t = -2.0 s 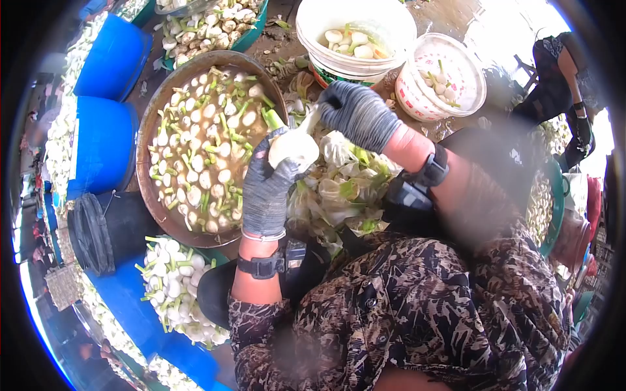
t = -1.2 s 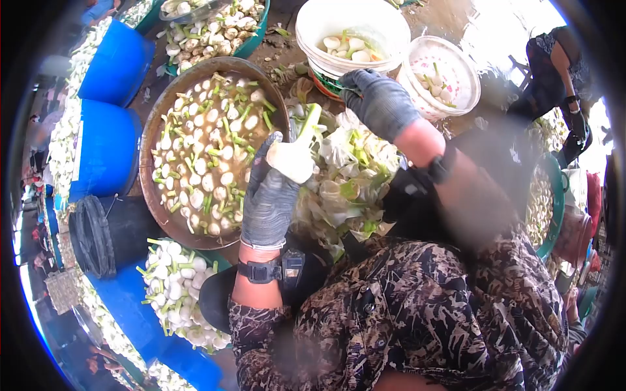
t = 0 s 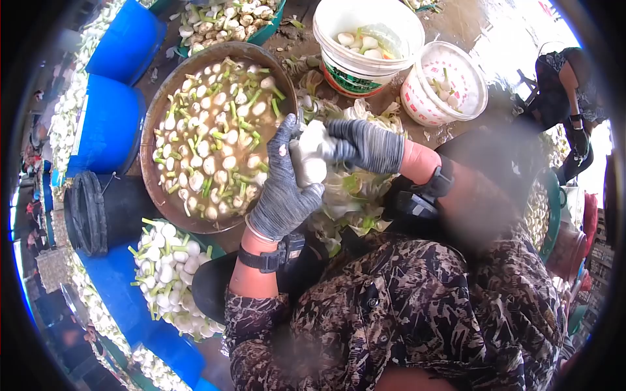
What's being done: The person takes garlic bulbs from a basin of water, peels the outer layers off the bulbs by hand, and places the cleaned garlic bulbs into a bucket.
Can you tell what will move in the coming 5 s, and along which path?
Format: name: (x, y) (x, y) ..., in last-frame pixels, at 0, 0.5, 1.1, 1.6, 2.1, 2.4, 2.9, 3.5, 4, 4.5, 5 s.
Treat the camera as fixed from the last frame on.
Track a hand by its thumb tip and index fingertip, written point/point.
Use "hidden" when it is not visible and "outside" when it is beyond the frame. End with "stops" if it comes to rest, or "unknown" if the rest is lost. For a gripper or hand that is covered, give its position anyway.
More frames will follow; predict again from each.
garlic bulb with green stem: (310, 164) (318, 156) (312, 121) hidden hidden hidden hidden hidden hidden hidden hidden
garlic bulb with green stem: hidden hidden hidden hidden (246, 122) (279, 135) (300, 127) (299, 127) (302, 147) (320, 165) (313, 149)
left hand: (316, 179)/(295, 118) (332, 165)/(321, 136) (337, 168)/(323, 148) (289, 172)/(281, 157) (244, 158)/(232, 143) (278, 140)/(279, 122) (308, 135)/(299, 118) (297, 131)/(295, 111) (305, 150)/(302, 121) (329, 171)/(322, 134) (318, 164)/(311, 129)
right hand: (317, 145)/(318, 136) (334, 125)/(344, 125) (332, 96)/(330, 92) (281, 128)/(277, 123) (248, 133)/(247, 123) (288, 147)/(280, 117) (322, 117)/(328, 113) (316, 119)/(320, 111) (327, 133)/(318, 120) (325, 153)/(326, 150) (323, 133)/(329, 137)

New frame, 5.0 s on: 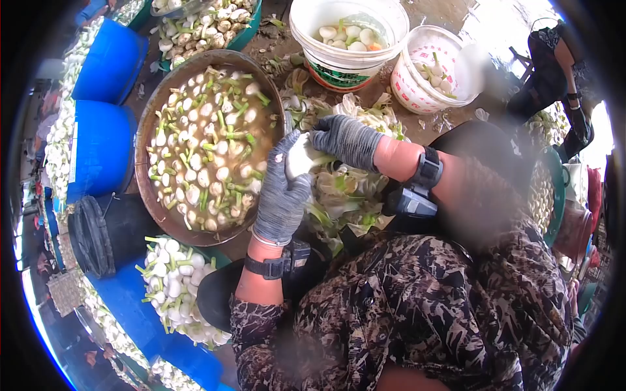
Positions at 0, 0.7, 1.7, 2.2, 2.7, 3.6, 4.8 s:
left hand: (305, 174)/(294, 137) (268, 144)/(302, 146) (236, 179)/(241, 167) (224, 178)/(232, 166) (293, 202)/(283, 186) (279, 147)/(268, 137) (292, 147)/(278, 128)
right hand: (308, 139)/(315, 141) (316, 163)/(311, 139) (253, 172)/(257, 165) (269, 141)/(275, 142) (311, 175)/(308, 172) (300, 124)/(296, 116) (306, 131)/(306, 119)

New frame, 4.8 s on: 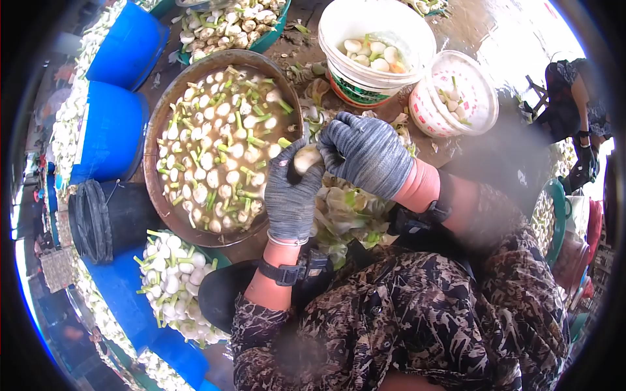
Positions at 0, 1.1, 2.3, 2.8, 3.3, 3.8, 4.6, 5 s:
garlic bulb with green stem: (307, 158) (313, 182) (298, 182) (443, 64) hidden hidden hidden hidden
garlic bulb with green stem: hidden hidden hidden hidden hidden (262, 163) (306, 154) (298, 164)
left hand: (313, 165)/(301, 144) (323, 190)/(318, 159) (307, 188)/(302, 161) (339, 190)/(325, 156) (263, 184)/(262, 170) (257, 168)/(259, 151) (316, 161)/(299, 141) (279, 170)/(286, 143)
right hand: (330, 152)/(331, 140) (330, 173)/(327, 163) (366, 178)/(363, 166) (452, 65)/(454, 59) (271, 159)/(262, 150) (258, 174)/(256, 156) (330, 145)/(334, 141) (355, 104)/(355, 98)

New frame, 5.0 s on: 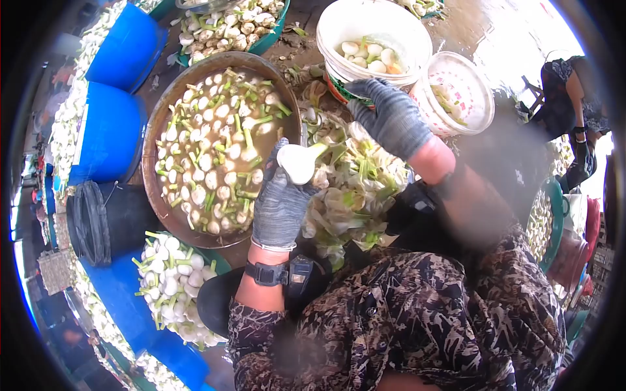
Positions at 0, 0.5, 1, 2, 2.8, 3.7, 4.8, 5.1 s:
garlic bulb with green stem: (297, 162) (303, 168) (317, 177) (301, 169) hidden hidden hidden hidden
left hand: (279, 167)/(286, 142) (316, 175)/(318, 160) (324, 196)/(314, 156) (280, 165)/(302, 159) (288, 176)/(280, 154) (253, 170)/(261, 165) (302, 160)/(287, 144) (277, 168)/(281, 137)
right hand: (353, 104)/(353, 97) (329, 160)/(332, 156) (328, 171)/(332, 168) (337, 185)/(340, 175) (312, 70)/(314, 60) (285, 154)/(283, 145) (313, 145)/(320, 140) (334, 111)/(341, 110)

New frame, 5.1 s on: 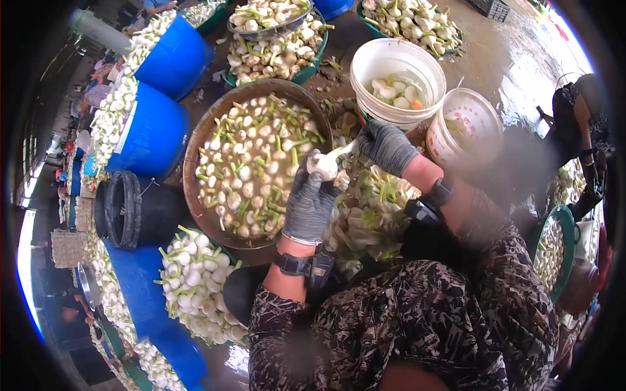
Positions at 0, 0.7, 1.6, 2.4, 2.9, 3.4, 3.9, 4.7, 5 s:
garlic bulb with green stem: (323, 165) (337, 179) (341, 176) (359, 176) hidden hidden hidden hidden hidden
garlic bulb with green stem: hidden hidden hidden hidden hidden (311, 167) (326, 174) (330, 181) (341, 190)
left hand: (316, 174)/(319, 153) (343, 184)/(341, 166) (353, 184)/(352, 165) (368, 183)/(367, 165) (320, 194)/(322, 180) (290, 189)/(283, 183) (331, 177)/(322, 165) (330, 186)/(331, 161) (353, 201)/(340, 165)
right hand: (360, 137)/(367, 138) (355, 176)/(358, 169) (348, 174)/(351, 167) (364, 179)/(363, 167) (318, 153)/(312, 147) (307, 151)/(304, 157) (342, 170)/(345, 162) (352, 165)/(348, 154) (354, 180)/(358, 174)

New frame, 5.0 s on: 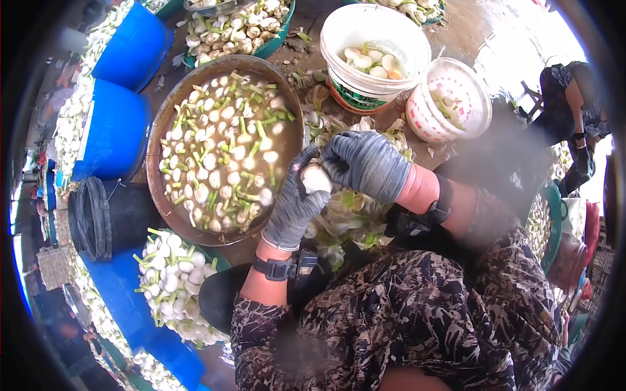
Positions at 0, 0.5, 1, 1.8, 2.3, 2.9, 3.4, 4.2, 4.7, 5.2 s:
garlic bulb with green stem: (316, 179) (320, 184) (310, 168) (305, 165) (324, 172) (340, 66) hidden hidden hidden hidden
left hand: (332, 192)/(313, 147) (329, 202)/(315, 147) (321, 181)/(312, 151) (300, 174)/(291, 144) (321, 182)/(309, 146) (308, 186)/(287, 156) (274, 186)/(268, 168) (299, 170)/(290, 150) (313, 164)/(301, 144) (277, 165)/(296, 147)
right hand: (331, 165)/(335, 158) (319, 166)/(323, 162) (326, 157)/(332, 153) (331, 173)/(330, 165) (332, 146)/(331, 140) (357, 48)/(331, 62) (258, 162)/(267, 153) (325, 141)/(327, 134) (331, 138)/(334, 134) (321, 147)/(321, 138)

